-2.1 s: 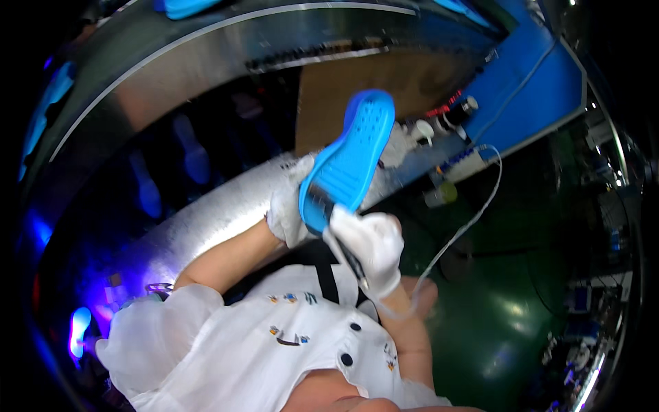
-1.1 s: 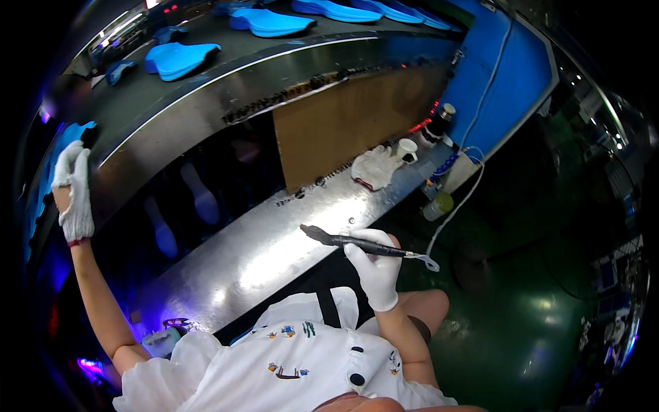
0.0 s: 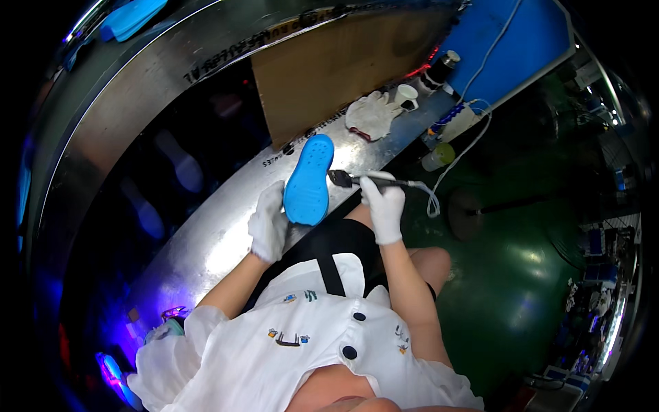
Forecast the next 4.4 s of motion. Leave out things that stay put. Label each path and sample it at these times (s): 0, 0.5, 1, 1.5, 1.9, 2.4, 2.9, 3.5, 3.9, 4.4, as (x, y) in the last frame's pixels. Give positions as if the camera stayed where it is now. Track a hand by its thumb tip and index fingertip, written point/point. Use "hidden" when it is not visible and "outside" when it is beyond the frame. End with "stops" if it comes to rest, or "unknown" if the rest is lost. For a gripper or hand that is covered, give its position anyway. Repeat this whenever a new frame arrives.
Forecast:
black glue brush with tube: (371, 181) (349, 188) (308, 244) (319, 230) (334, 222) (332, 216) (313, 251) (348, 230) (347, 253) (374, 237)
blue shoe sole: (310, 180) (319, 179) (319, 166) (320, 157) (324, 156) (326, 159) (338, 192) (332, 186) (327, 177) (294, 158)
left hand: (301, 207)/(297, 192) (281, 177)/(321, 174) (280, 174)/(333, 178) (271, 159)/(326, 152) (269, 142)/(328, 142) (273, 140)/(330, 147) (306, 150)/(318, 160) (325, 166)/(327, 143) (305, 138)/(316, 134) (247, 125)/(274, 143)
right hand: (362, 179)/(365, 175) (332, 189)/(337, 179) (308, 234)/(306, 226) (310, 226)/(312, 217) (312, 222)/(317, 207) (318, 218)/(319, 207) (312, 252)/(304, 241) (340, 233)/(336, 219) (344, 253)/(336, 239) (357, 248)/(360, 226)

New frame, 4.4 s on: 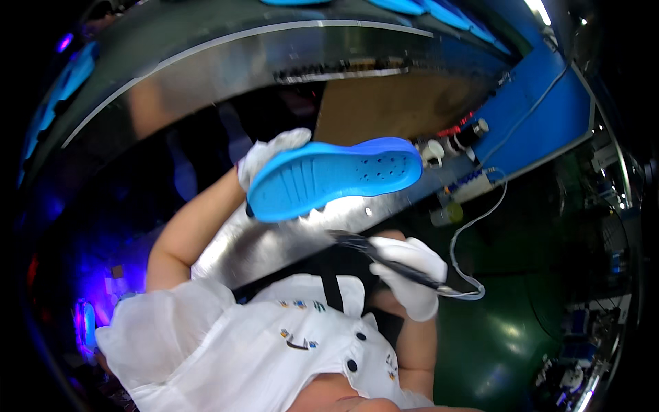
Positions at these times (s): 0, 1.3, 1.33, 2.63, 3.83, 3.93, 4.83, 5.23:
black glue brush with tube: (389, 262) (402, 233) (405, 235) (377, 226) (341, 267) (367, 241) (355, 264) (384, 259)
blue shoe sole: (332, 178) (182, 7) stops
blue shoe sole: hidden (131, 110) (159, 124) (349, 197) (350, 182) (353, 184) (367, 216) (363, 204)
left hand: (309, 135)/(322, 159) (189, 214)/(176, 213) (220, 225)/(211, 223) (319, 190)/(362, 208) (314, 170)/(365, 190) (316, 166)/(363, 184) (351, 181)/(363, 184) (347, 164)/(354, 175)
right hand: (371, 268)/(381, 249) (404, 234)/(403, 226) (406, 234)/(406, 227) (361, 226)/(366, 218) (336, 252)/(344, 243) (341, 248)/(349, 239) (351, 267)/(350, 253) (374, 263)/(372, 251)

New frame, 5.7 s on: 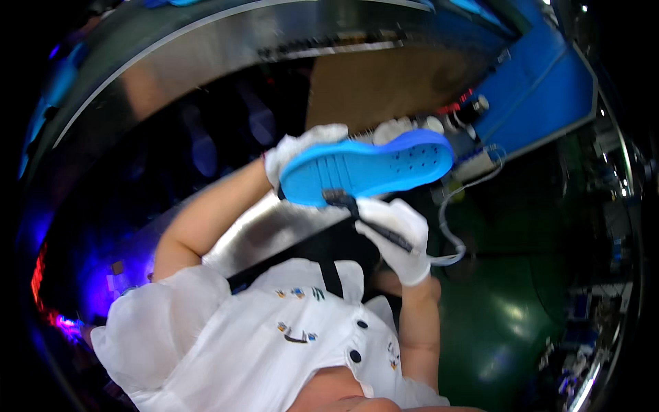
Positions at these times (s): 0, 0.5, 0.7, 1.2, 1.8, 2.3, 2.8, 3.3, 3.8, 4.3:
black glue brush with tube: (373, 224) (370, 230) (378, 227) (396, 211) (358, 172) (341, 210) (376, 205) (367, 219) (326, 233) (331, 248)
blue shoe sole: (364, 169) outside stops
blue shoe sole: hidden hidden (72, 66) (115, 95) (320, 179) (339, 187) (335, 174) (330, 160) (337, 158) (354, 185)
right hand: (362, 232)/(366, 217) (357, 242)/(366, 219) (366, 232)/(374, 217) (392, 213)/(396, 203) (344, 177)/(349, 180) (338, 203)/(344, 196) (351, 207)/(358, 199) (336, 221)/(344, 213) (321, 229)/(329, 218) (330, 245)/(329, 235)

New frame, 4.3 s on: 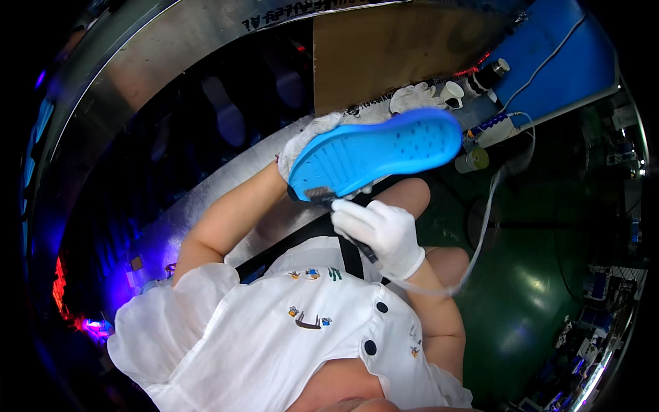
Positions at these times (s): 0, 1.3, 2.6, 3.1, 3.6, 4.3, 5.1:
black glue brush with tube: (348, 227) (381, 240) (411, 189) (410, 181) (410, 182) (407, 179) (387, 143)
blue shoe sole: (371, 154) (366, 152) (130, 4) stops
left hand: (335, 112)/(373, 139) (360, 108)/(371, 116) outside outside outside (55, 119)/(48, 118) (307, 144)/(329, 156)
right hand: (346, 223)/(344, 213) (373, 228)/(367, 214) (393, 192)/(403, 177) (394, 182)/(404, 167) (399, 182)/(404, 170) (398, 181)/(403, 167) (376, 143)/(379, 143)

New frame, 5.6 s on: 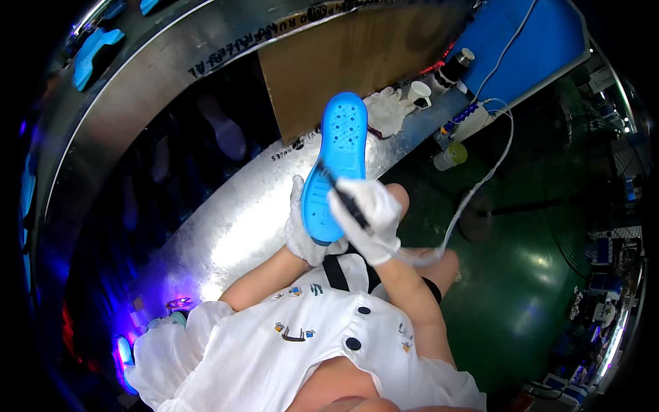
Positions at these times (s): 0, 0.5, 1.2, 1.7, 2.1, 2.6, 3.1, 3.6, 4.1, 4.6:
black glue brush with tube: (346, 201) (360, 203) (327, 255) (349, 255) (363, 241) (350, 248) (353, 237) (374, 215) (406, 202) (377, 193)
blue shoe sole: (336, 167) (329, 151) (354, 175) (363, 186) (357, 170) (345, 149) (132, 23) stops
blue shoe sole: hidden hidden hidden hidden hidden hidden hidden (36, 173) (315, 186) (330, 169)
left hand: (290, 179)/(341, 177) (276, 172)/(346, 177) (298, 147)/(340, 158) (322, 153)/(338, 162) (319, 144)/(335, 157) (283, 148)/(348, 155) unknown
right hand: (341, 195)/(348, 186) (346, 205)/(350, 195) (327, 252)/(320, 239) (342, 248)/(337, 237) (363, 242)/(356, 228) (346, 239)/(348, 226) (347, 239)/(352, 223) (363, 219)/(366, 202) (405, 202)/(405, 195) (373, 190)/(376, 185)

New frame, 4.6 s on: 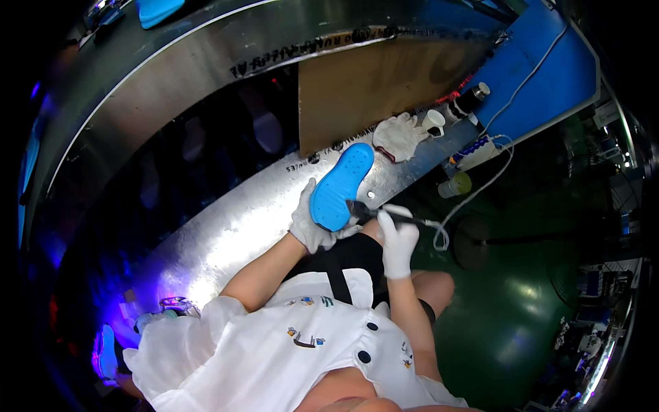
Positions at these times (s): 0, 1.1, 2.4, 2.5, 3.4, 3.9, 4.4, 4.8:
black glue brush with tube: (385, 214) (343, 255) (349, 270) (352, 269) (390, 253) (366, 243) (361, 238) (426, 222)
blue shoe sole: (341, 186) (352, 172) (368, 200) (367, 198) (335, 174) (110, 40) stops
left hand: (309, 178)/(350, 190) (297, 183)/(355, 184) (342, 160)/(357, 167) (344, 159)/(356, 165) (296, 142)/(318, 162) (84, 111)/(133, 76) unknown
right hand: (382, 211)/(385, 207) (342, 241)/(346, 233) (346, 261)/(341, 250) (347, 263)/(340, 254) (377, 257)/(372, 243) (349, 248)/(356, 232) (346, 243)/(352, 229) (418, 221)/(422, 211)

